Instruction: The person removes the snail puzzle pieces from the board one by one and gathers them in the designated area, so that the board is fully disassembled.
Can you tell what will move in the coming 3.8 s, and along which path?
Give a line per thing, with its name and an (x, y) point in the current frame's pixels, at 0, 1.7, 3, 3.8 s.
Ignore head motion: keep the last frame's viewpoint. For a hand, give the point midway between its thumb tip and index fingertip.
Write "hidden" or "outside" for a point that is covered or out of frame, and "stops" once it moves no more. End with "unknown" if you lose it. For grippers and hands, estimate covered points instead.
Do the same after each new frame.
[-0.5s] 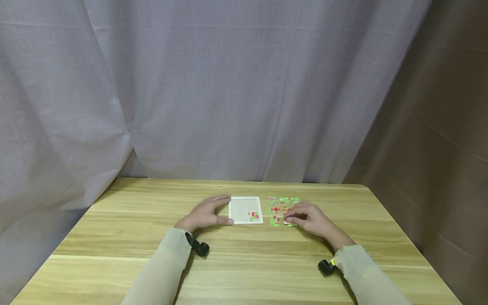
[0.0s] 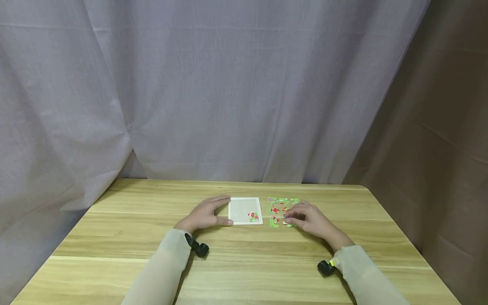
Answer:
right hand: (292, 218) (292, 219) (259, 212) (259, 215)

